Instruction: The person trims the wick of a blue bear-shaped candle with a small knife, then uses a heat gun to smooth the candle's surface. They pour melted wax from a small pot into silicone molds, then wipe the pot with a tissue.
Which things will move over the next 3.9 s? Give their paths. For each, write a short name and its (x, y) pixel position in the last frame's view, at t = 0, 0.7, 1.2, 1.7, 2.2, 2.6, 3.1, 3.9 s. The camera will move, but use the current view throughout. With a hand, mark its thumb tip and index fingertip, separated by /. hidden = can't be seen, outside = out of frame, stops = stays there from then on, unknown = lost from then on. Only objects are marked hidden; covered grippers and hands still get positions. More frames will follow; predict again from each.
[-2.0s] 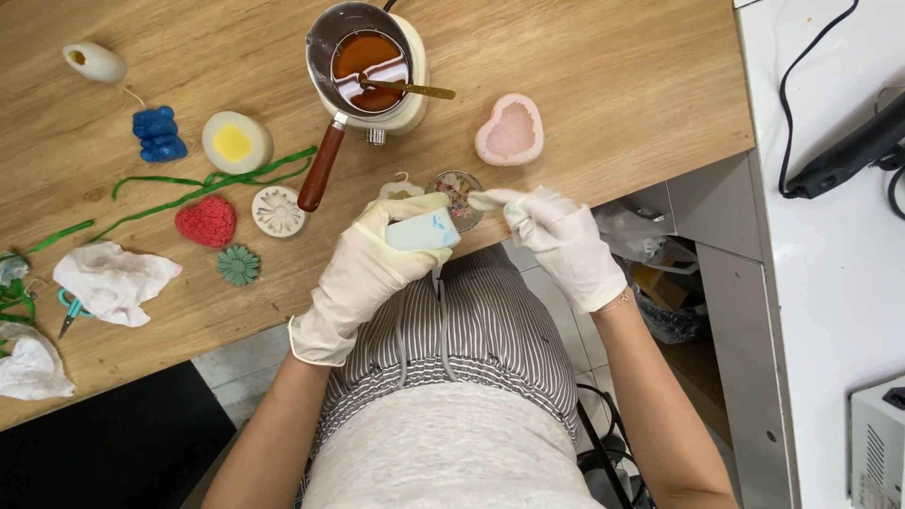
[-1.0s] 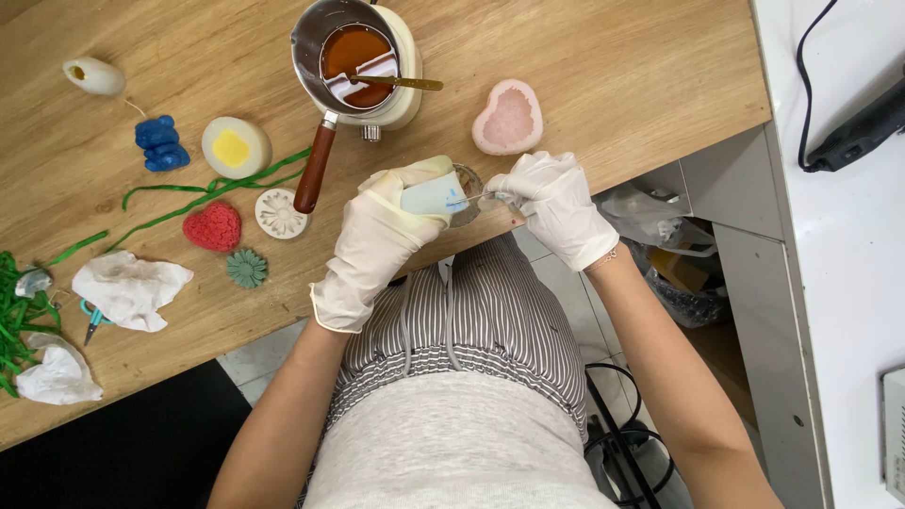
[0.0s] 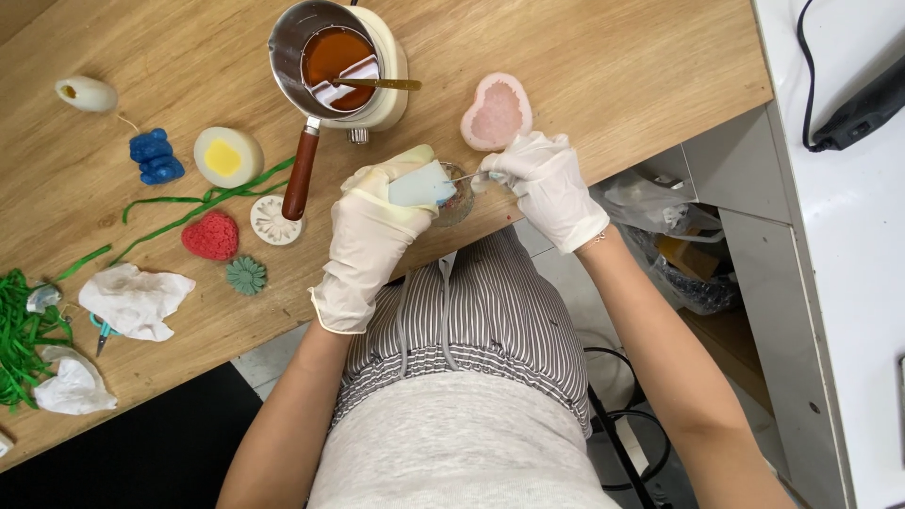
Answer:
pale blue silicone mold: (421, 187) (414, 181) (419, 183) (424, 186) (424, 213) (437, 223) stops
small gold-handled craft knife: (474, 175) (459, 189) (455, 188) (460, 210) (509, 219) hidden hidden hidden
left hand: (429, 207)/(423, 166) (434, 199)/(408, 146) (431, 202)/(410, 148) (433, 209)/(411, 161) (420, 225)/(413, 180) (423, 222)/(431, 194) (418, 233)/(437, 199) (417, 223)/(429, 207)
right hand: (504, 183)/(486, 173) (485, 203)/(466, 192) (471, 200)/(461, 200) (476, 223)/(460, 228) (522, 228)/(522, 210) (477, 228)/(467, 182) (472, 239)/(465, 204) (470, 231)/(468, 205)

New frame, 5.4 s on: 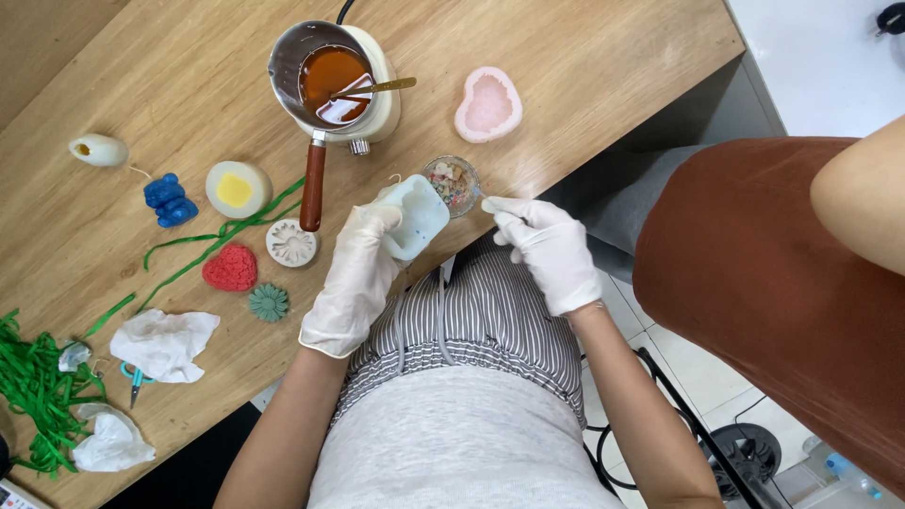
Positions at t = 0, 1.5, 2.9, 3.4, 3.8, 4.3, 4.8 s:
pale blue silicone mold: (416, 216) (430, 206) (424, 177) (412, 180) (429, 180) (425, 180) (364, 289)
small gold-handled craft knife: hidden (476, 220) (455, 222) (479, 200) (477, 193) (467, 224) (534, 168)
left hand: (396, 216)/(398, 189) (406, 189)/(405, 188) (416, 180)/(400, 154) (391, 186)/(399, 162) (395, 184)/(412, 163) (374, 190)/(402, 162) (311, 296)/(350, 254)
right hand: (500, 218)/(489, 214) (500, 222)/(475, 213) (481, 232)/(461, 220) (500, 209)/(491, 192) (496, 217)/(491, 188) (490, 237)/(481, 222) (521, 178)/(512, 138)

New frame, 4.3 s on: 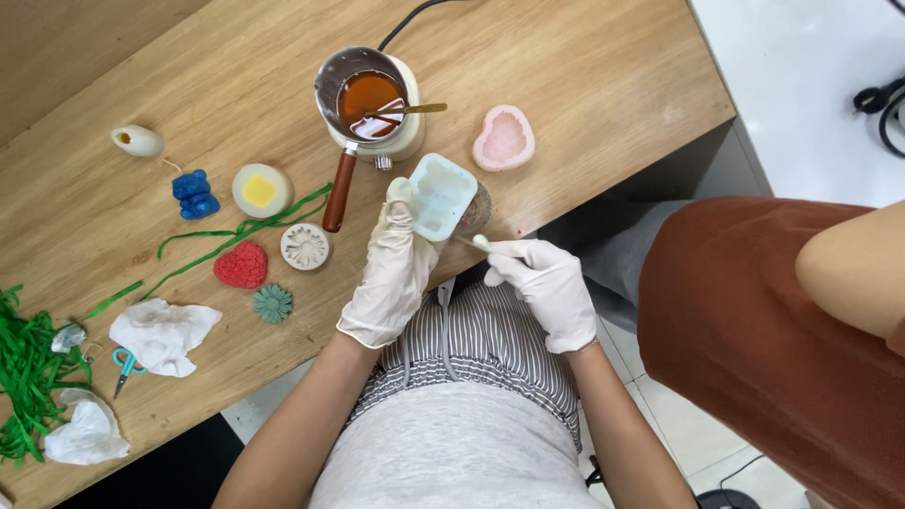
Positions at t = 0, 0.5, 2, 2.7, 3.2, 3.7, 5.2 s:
pale blue silicone mold: (438, 197) (365, 291) (350, 280) (354, 272) (354, 269) (355, 267) (359, 240)
small gold-handled craft knife: (471, 242) (539, 199) (369, 279) (351, 281) (343, 284) (347, 281) hidden
left hand: (392, 197)/(419, 179) (317, 288)/(357, 257) (312, 265)/(333, 264) (315, 258)/(334, 245) (315, 256)/(333, 242) (313, 255)/(329, 234) (366, 238)/(357, 230)
right hand: (491, 257)/(484, 242) (525, 208)/(520, 172) (382, 307)/(391, 298) (369, 307)/(369, 294) (358, 307)/(352, 291) (365, 302)/(358, 289) (549, 103)/(552, 96)

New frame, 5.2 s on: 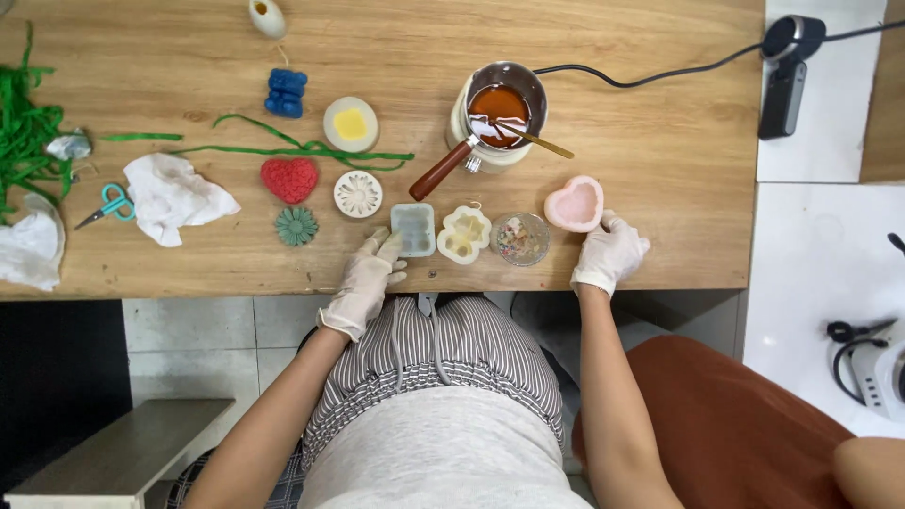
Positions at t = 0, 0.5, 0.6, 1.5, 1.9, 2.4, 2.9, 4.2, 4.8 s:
small steel pot with wooden handle: (505, 106) (505, 106) (505, 106) (505, 106) (505, 106) (505, 106) (505, 106) (486, 114) (449, 122)
gold stirring spoon: (536, 140) (536, 140) (536, 140) (536, 140) (536, 140) (536, 140) (536, 140) (496, 139) (477, 148)
left hand: (395, 241)/(385, 229) (419, 223)/(407, 196) (417, 217)/(422, 204) (398, 196)/(416, 187) (400, 118)/(440, 165) (477, 182)/(477, 191) (443, 176)/(453, 192) (440, 190)/(448, 186) (410, 180)/(414, 196)
right hand: (595, 219)/(600, 215) (600, 197)/(607, 187) (595, 206)/(601, 199) (469, 291)/(476, 271) (552, 174)/(568, 167) (575, 283)/(588, 263) (576, 270)/(585, 252) (533, 140)/(511, 148) (488, 150)/(493, 121)

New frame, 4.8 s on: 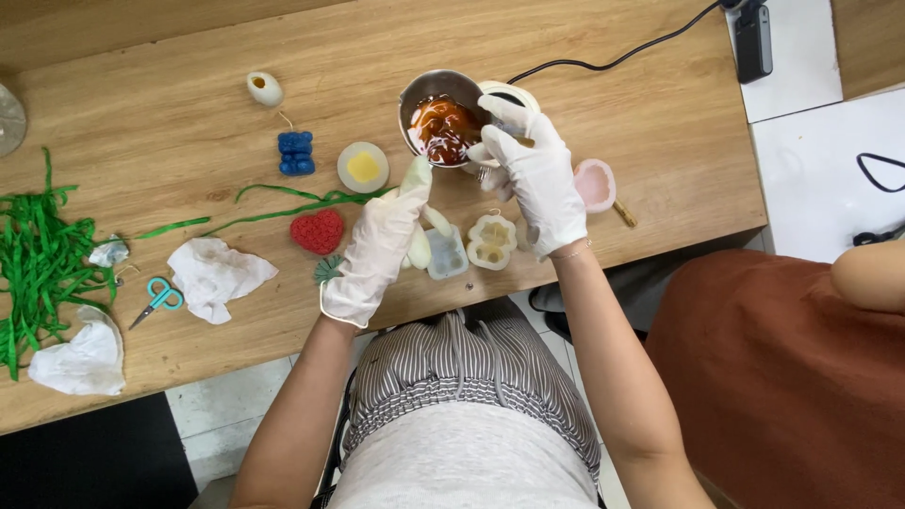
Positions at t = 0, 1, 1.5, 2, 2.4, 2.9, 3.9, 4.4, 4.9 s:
small steel pot with wooden handle: (445, 120) (371, 86) (391, 75) stops
gold stirring spoon: (474, 139) (439, 95) (423, 74) stops
left hand: (423, 181)/(427, 197) (366, 114)/(379, 149) (415, 204)/(411, 189) (440, 236)/(441, 216) (450, 199)/(445, 205) (534, 232)/(528, 205) (424, 236)/(428, 228) (531, 186)/(519, 150) (530, 174)/(564, 164)
right hand: (493, 133)/(489, 107) (451, 261)/(455, 262) (553, 218)/(554, 224) (569, 236)/(571, 226) (571, 225)/(570, 217) (591, 239)/(593, 214) (436, 238)/(446, 230) (514, 265)/(528, 267) (499, 305)/(497, 321)

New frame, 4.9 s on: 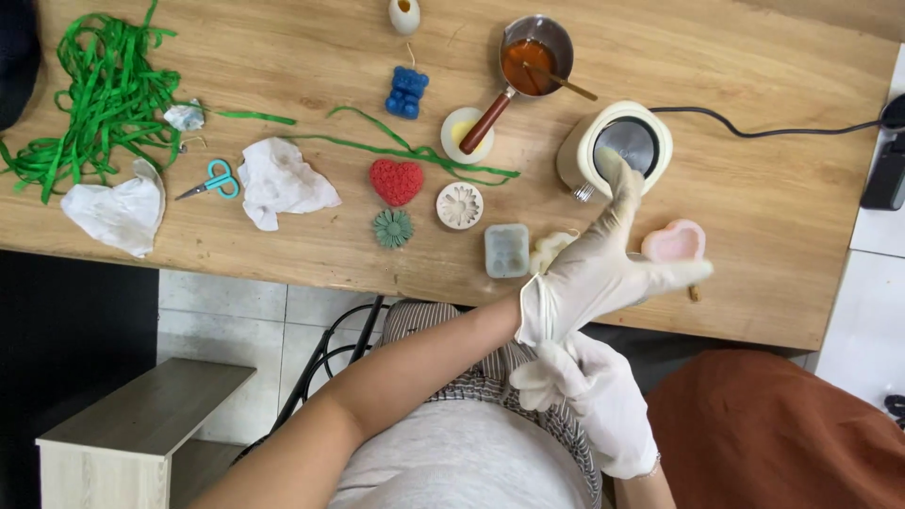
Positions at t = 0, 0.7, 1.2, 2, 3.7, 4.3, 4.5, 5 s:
blue bear-shaped candle: (406, 92) (406, 92) (406, 92) (408, 93) hidden (579, 229) (546, 240) (508, 230)
dark handheld heat gun: (888, 158) (888, 158) (888, 158) (888, 158) (862, 217) (741, 261) (656, 281) (592, 290)
left hand: (616, 223)/(655, 228) (609, 427)/(603, 409) (445, 217)/(418, 160) (407, 134)/(411, 59) unknown
right hand: (547, 346)/(535, 358) (661, 292)/(659, 219) (659, 303)/(638, 288) (700, 387)/(682, 369) (826, 211)/(821, 210) (677, 281)/(703, 270) (625, 296)/(680, 274) (596, 303)/(641, 281)

